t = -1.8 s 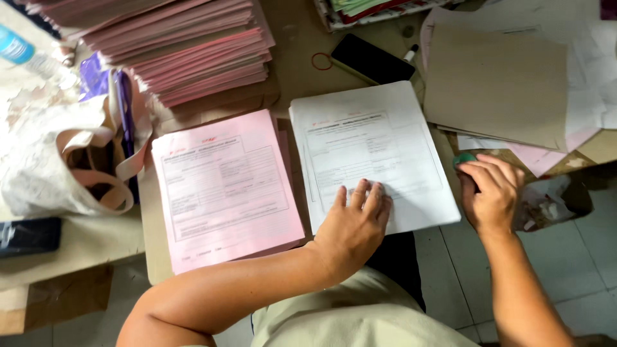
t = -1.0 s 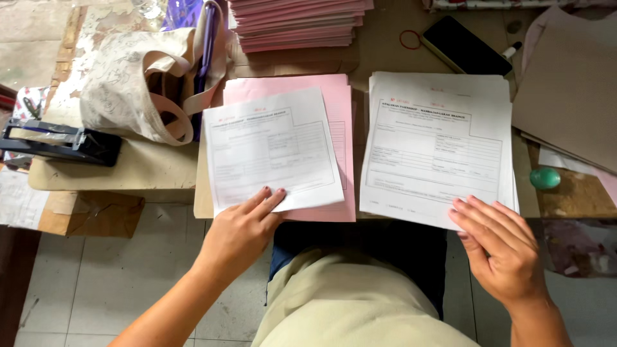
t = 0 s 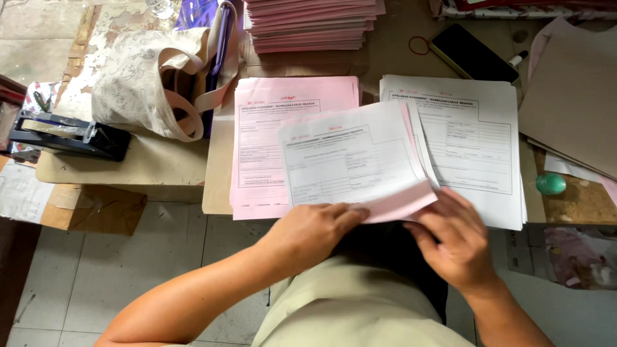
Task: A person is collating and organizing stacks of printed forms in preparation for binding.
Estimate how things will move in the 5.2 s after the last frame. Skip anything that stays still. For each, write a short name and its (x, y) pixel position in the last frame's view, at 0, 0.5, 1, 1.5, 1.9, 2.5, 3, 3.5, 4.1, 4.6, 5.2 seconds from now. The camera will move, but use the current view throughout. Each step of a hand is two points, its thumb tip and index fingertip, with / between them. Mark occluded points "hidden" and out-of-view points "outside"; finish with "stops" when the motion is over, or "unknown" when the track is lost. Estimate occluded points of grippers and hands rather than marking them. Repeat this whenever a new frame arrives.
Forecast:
bunch of white and pink forms: (355, 162) (295, 154) (293, 131) (358, 154) (299, 149) (358, 152) (300, 144) (323, 112) (399, 73) (299, 144) (370, 162)
left hand: (339, 227)/(361, 212) (301, 220)/(295, 214) (285, 185)/(280, 190) (335, 217)/(349, 214) (299, 210)/(288, 222) (349, 227)/(362, 207) (295, 202)/(284, 220) (308, 177)/(323, 164) (327, 149)/(400, 143) (298, 204)/(299, 200) (368, 219)/(377, 206)
right hand: (409, 227)/(416, 222) (469, 229)/(461, 223) (449, 226)/(444, 222) (416, 223)/(427, 209) (468, 223)/(458, 215) (399, 227)/(394, 225) (465, 226)/(463, 210) (445, 223)/(440, 227) (421, 224)/(423, 208) (478, 213)/(471, 207) (422, 225)/(422, 209)

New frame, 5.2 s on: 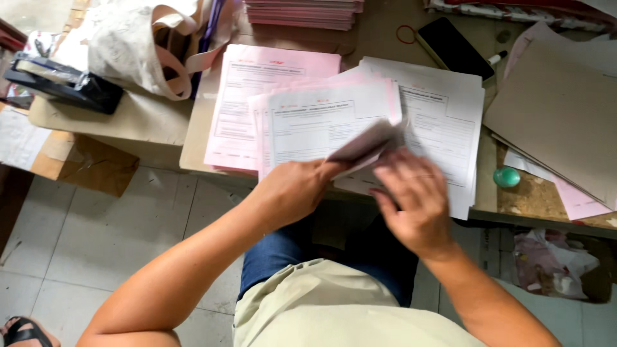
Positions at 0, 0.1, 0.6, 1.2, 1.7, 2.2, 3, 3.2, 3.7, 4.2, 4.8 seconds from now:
bunch of white and pink forms: (333, 130) (330, 123) (266, 112) (320, 96) (276, 104) (266, 91) (272, 115) (271, 119) (331, 131) (263, 121) (325, 135)
left hand: (324, 182)/(335, 172) (312, 177)/(328, 159) (269, 176)/(270, 168) (302, 166)/(310, 162) (264, 159)/(258, 173) (264, 153)/(270, 151) (274, 177)/(273, 167) (260, 173)/(260, 169) (314, 185)/(321, 178) (259, 179)/(241, 196) (324, 200)/(319, 184)
right hand: (372, 192)/(371, 175) (393, 191)/(410, 160) (408, 198)/(408, 192) (351, 184)/(348, 181) (400, 202)/(398, 185) (391, 192)/(387, 189) (418, 202)/(411, 202) (409, 202)/(404, 194) (355, 191)/(365, 181) (411, 201)/(407, 199) (347, 196)/(349, 192)

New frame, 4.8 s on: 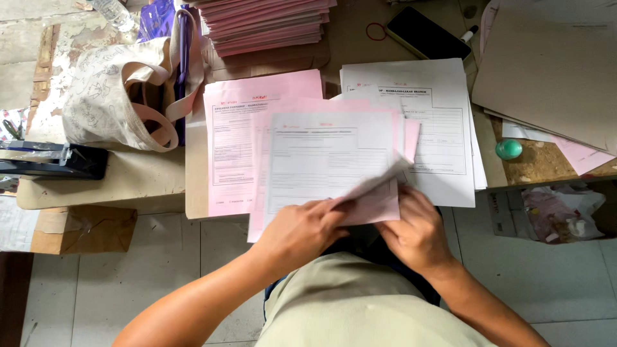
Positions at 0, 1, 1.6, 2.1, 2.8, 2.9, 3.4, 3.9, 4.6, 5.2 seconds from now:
bunch of white and pink forms: (331, 162) (301, 120) (267, 142) (263, 134) (252, 137) (262, 139) (258, 159) (322, 161) (242, 166) (261, 129)
left hand: (346, 226)/(336, 212) (292, 189)/(287, 195) (263, 198)/(273, 202) (269, 190)/(270, 190) (286, 193)/(282, 179) (281, 200)/(280, 194) (274, 211)/(270, 200) (332, 219)/(331, 212) (261, 219)/(269, 219) (267, 187)/(276, 178)
right hand: (367, 216)/(368, 212) (387, 214)/(385, 211) (423, 208)/(418, 204) (401, 204)/(396, 202) (419, 210)/(415, 200) (417, 210)/(415, 204) (422, 201)/(414, 195) (378, 212)/(383, 202) (420, 215)/(422, 200) (403, 209)/(395, 201)

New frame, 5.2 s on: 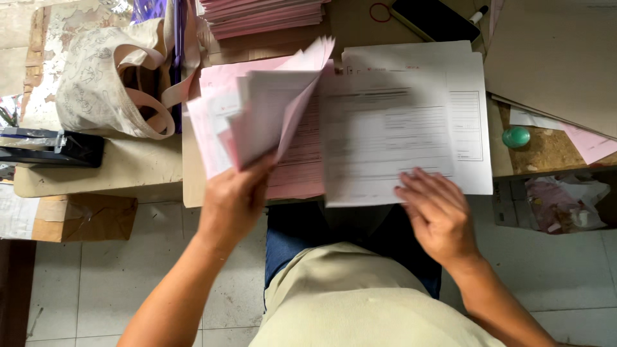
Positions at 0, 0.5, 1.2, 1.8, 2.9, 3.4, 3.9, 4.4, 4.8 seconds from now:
bunch of white and pink forms: (258, 114) (324, 121) (252, 124) (331, 113) (330, 144) (258, 146) (338, 153) (269, 129) (262, 104)
left hand: (265, 174)/(275, 165) (292, 176)/(328, 150) (273, 183)/(267, 180) (316, 181)/(338, 157) (313, 203)/(332, 187) (266, 199)/(273, 203) (350, 225)/(348, 205) (277, 191)/(281, 186) (264, 163)/(272, 157)
right hand: (404, 197)/(397, 189) (408, 199)/(430, 164) (419, 191)/(411, 188) (414, 205)/(432, 176) (391, 203)/(409, 178) (446, 199)/(431, 201) (378, 201)/(383, 205) (431, 193)/(432, 196) (409, 198)/(401, 194)

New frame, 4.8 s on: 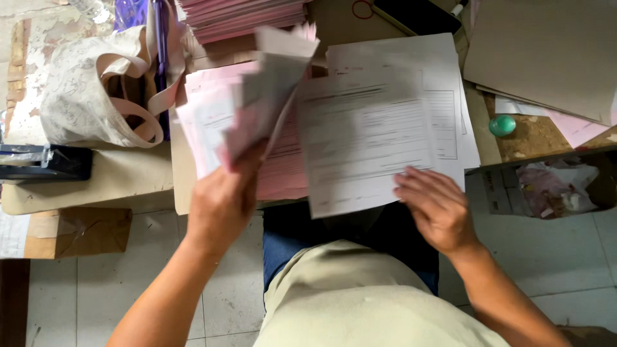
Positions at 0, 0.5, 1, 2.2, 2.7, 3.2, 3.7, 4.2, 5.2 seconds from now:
bunch of white and pink forms: (249, 108) (313, 100) (252, 138) (248, 147) (321, 151) (244, 144) (255, 136) (315, 150) (234, 145)
left hand: (255, 167)/(262, 160) (271, 185)/(311, 169) (261, 195)/(259, 188) (269, 199)/(271, 196) (343, 218)/(323, 214) (264, 204)/(268, 206) (280, 195)/(266, 190) (336, 208)/(344, 192) (246, 195)/(253, 195)
right hand: (401, 193)/(393, 190) (404, 195)/(411, 179) (418, 187)/(415, 184) (428, 182)/(423, 182) (377, 197)/(378, 190) (432, 173)/(431, 179) (439, 178)/(434, 176) (383, 193)/(390, 178) (415, 191)/(420, 183)

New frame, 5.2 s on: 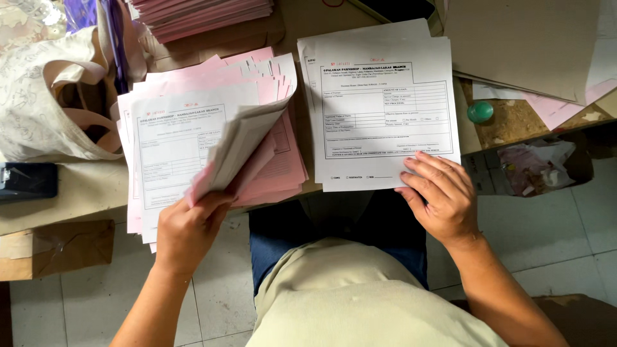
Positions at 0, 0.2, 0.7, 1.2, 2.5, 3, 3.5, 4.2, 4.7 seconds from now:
bunch of white and pink forms: (204, 149) (209, 147) (185, 107) (318, 154) (207, 139) (204, 132) stops
white printed form: hidden hidden hidden hidden (380, 110) (468, 68) (526, 54) hidden hidden
white printed form: hidden hidden hidden hidden hidden (385, 111) (385, 111) (391, 111) (485, 62)
left hand: (222, 200)/(229, 200) (239, 209)/(228, 204) (196, 177)/(196, 177) (297, 231)/(305, 217) (212, 201)/(222, 198) (207, 178)/(187, 145) (206, 178)/(196, 150) (208, 181)/(203, 156) (208, 179)/(206, 155)
right hand: (395, 186)/(399, 177) (402, 181)/(400, 174) (392, 181)/(374, 178) (419, 167)/(409, 177) (395, 176)/(397, 174) (503, 111)/(507, 108) (611, 76)/(616, 56) (393, 175)/(400, 177) (522, 83)/(526, 75)

